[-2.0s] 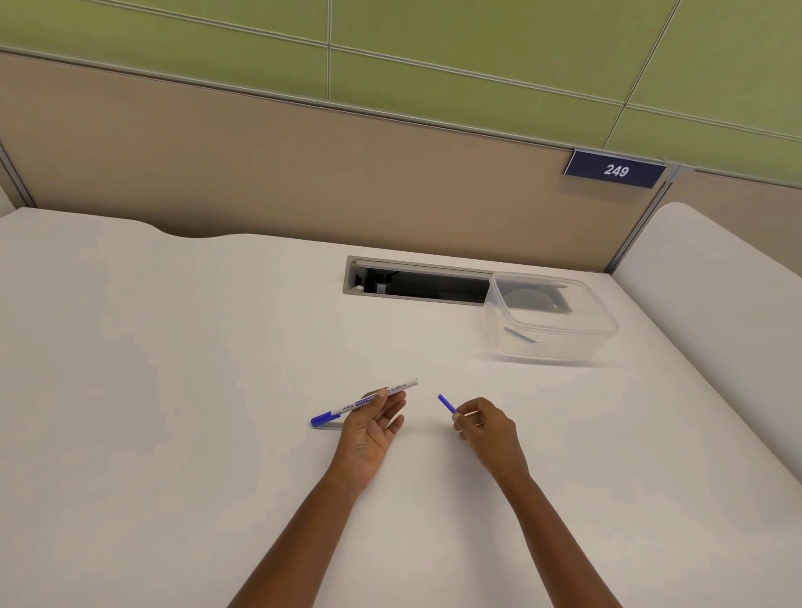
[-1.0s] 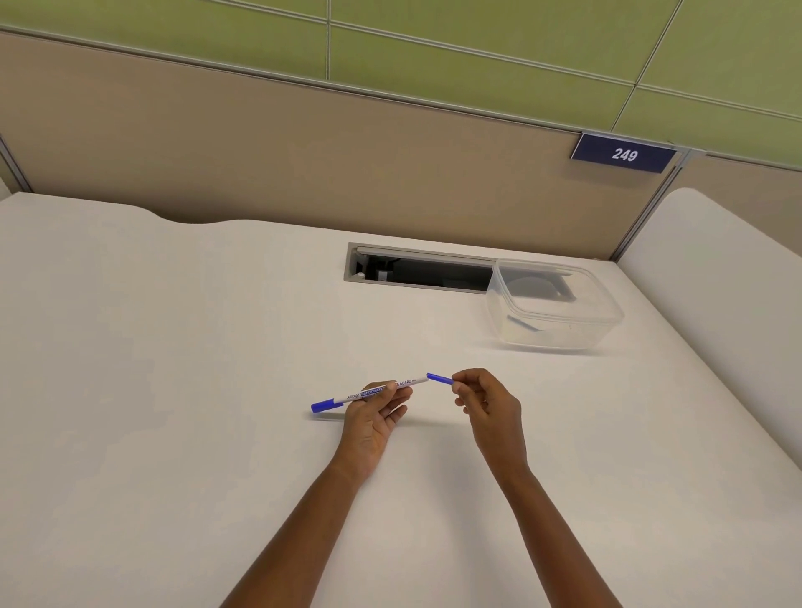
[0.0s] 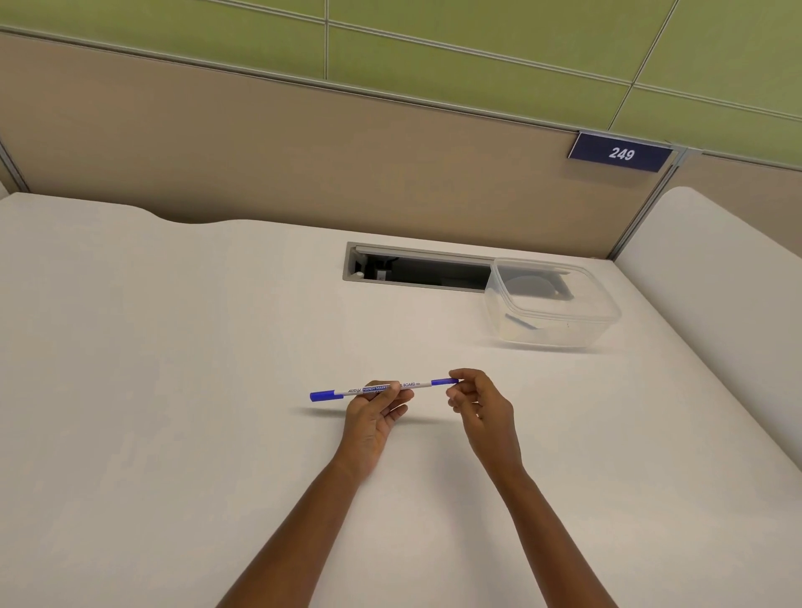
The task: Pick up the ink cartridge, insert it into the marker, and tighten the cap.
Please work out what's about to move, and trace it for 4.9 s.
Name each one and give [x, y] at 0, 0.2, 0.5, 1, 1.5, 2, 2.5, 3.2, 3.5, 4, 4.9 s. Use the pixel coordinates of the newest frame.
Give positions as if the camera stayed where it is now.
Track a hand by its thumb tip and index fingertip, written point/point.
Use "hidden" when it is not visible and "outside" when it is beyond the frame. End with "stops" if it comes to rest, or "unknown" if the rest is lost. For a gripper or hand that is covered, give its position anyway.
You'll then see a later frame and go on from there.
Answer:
small blue end cap: [445, 381] [445, 381] [446, 382] [448, 393] [451, 396] [449, 395] [450, 400] [447, 400] [445, 397] [444, 393] hidden
left hand: [396, 386]/[398, 386] [397, 386]/[399, 386] [398, 387]/[399, 387] [403, 391]/[405, 394] [406, 393]/[409, 397] [406, 392]/[408, 396] [407, 393]/[410, 397] [410, 394]/[411, 396] [406, 393]/[410, 396] [406, 391]/[408, 393] [403, 397]/[403, 395]
right hand: [456, 390]/[448, 378] [460, 387]/[450, 375] [463, 383]/[451, 378] [457, 392]/[449, 392] [462, 386]/[448, 400] [456, 386]/[445, 394] [449, 397]/[442, 402] [451, 388]/[444, 414] [449, 395]/[441, 406] [448, 388]/[439, 412] [439, 397]/[442, 420]

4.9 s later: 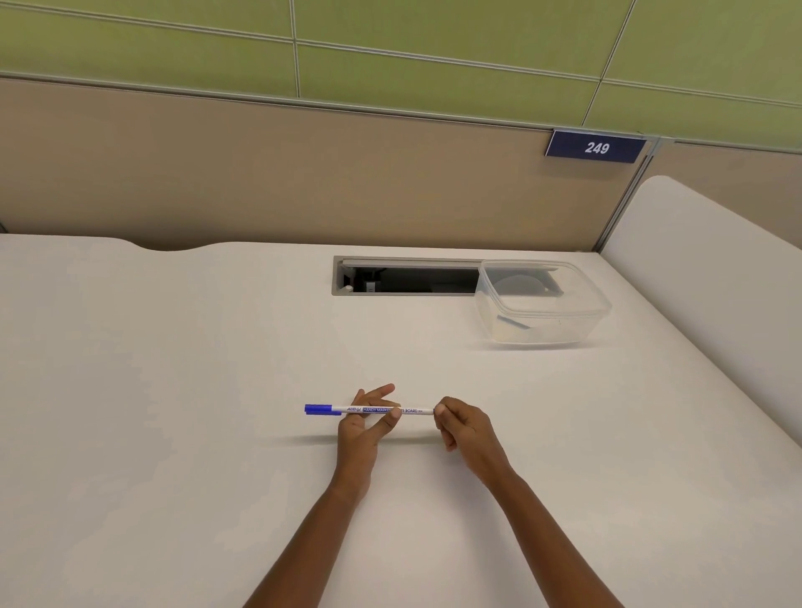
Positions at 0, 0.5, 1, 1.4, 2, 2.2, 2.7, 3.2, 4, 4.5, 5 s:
right hand: [438, 407]/[442, 431] [433, 406]/[431, 428] [430, 393]/[427, 428] [432, 409]/[422, 420] [437, 406]/[425, 439] [434, 418]/[427, 424] [433, 413]/[439, 434] [434, 415]/[426, 424] [442, 414]/[427, 418] [433, 423]/[429, 436] [436, 413]/[425, 434]

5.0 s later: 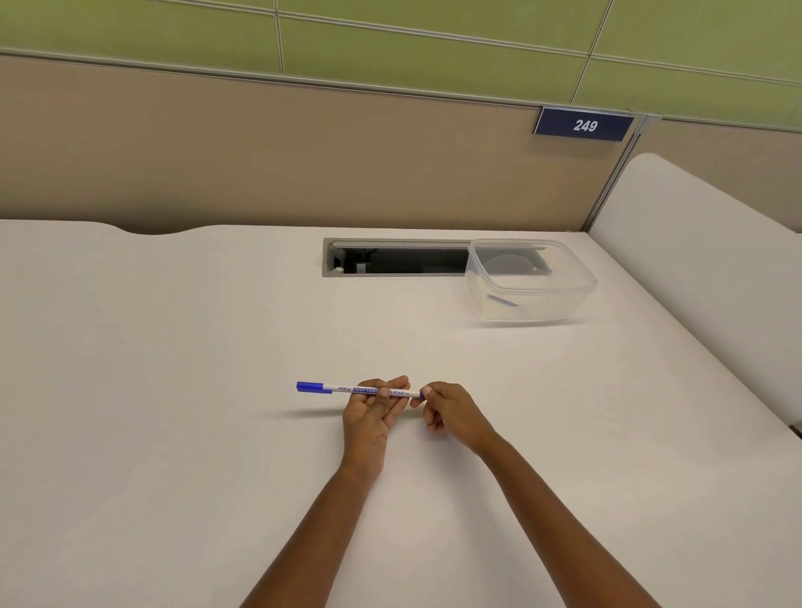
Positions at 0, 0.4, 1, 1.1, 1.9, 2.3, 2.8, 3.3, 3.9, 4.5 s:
white marker with blue cap: [360, 390] [358, 390] [360, 391] [359, 391] [358, 390] [359, 388] [360, 388] [359, 384] [372, 369] [409, 338]
left hand: [385, 386]/[387, 385] [383, 385]/[385, 384] [383, 387]/[385, 387] [382, 387]/[384, 386] [380, 384]/[384, 385] [382, 384]/[384, 385] [382, 381]/[386, 380] [384, 381]/[389, 382] [397, 380]/[416, 379] [379, 367]/[355, 357]
right hand: [427, 388]/[416, 407] [429, 396]/[417, 395] [415, 399]/[420, 416] [414, 394]/[415, 414] [422, 389]/[417, 392] [422, 397]/[418, 408] [420, 390]/[420, 390] [416, 397]/[416, 412] [403, 391]/[384, 382] [416, 365]/[417, 353]

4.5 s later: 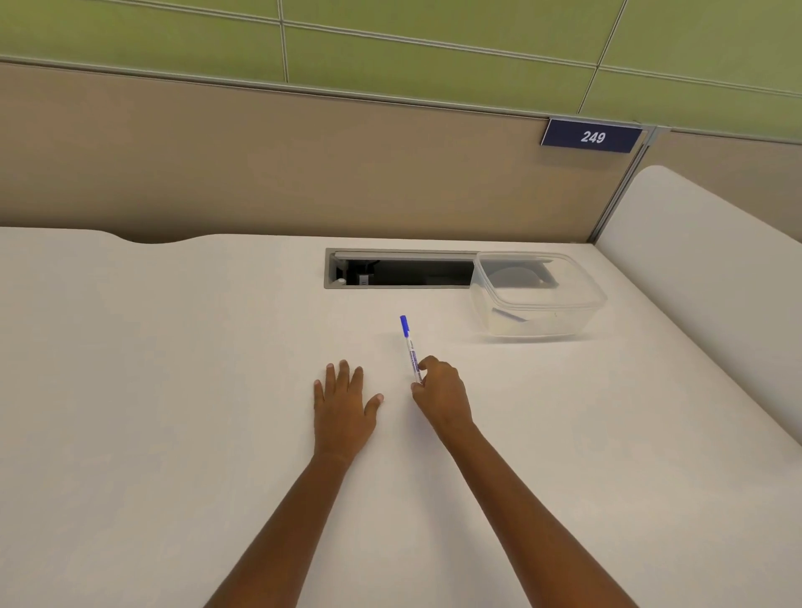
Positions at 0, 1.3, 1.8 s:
left hand: [381, 385]/[357, 373] [371, 395]/[355, 391] [393, 379]/[362, 354]
right hand: [420, 384]/[420, 370] [442, 373]/[448, 365] [443, 383]/[453, 358]

